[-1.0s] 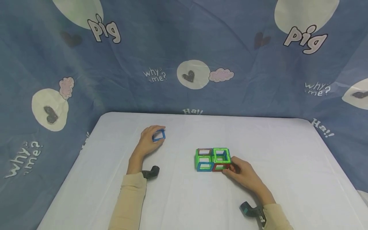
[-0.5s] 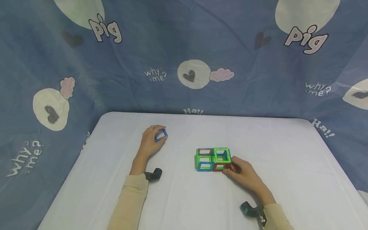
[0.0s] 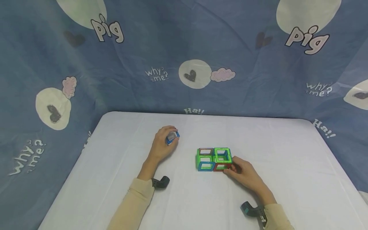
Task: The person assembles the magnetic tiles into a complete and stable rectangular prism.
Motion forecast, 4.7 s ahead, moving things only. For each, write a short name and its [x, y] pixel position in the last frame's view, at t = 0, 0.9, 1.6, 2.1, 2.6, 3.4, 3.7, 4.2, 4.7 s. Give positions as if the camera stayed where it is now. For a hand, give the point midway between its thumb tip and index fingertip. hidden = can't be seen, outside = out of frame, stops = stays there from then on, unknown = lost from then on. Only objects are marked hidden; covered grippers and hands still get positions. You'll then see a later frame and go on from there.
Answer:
blue square magnetic tile: [173, 137] [186, 142] [196, 147] [202, 149] [204, 150] [207, 154] stops
left hand: [172, 134] [186, 141] [197, 148] [203, 151] [206, 153] [209, 156] stops

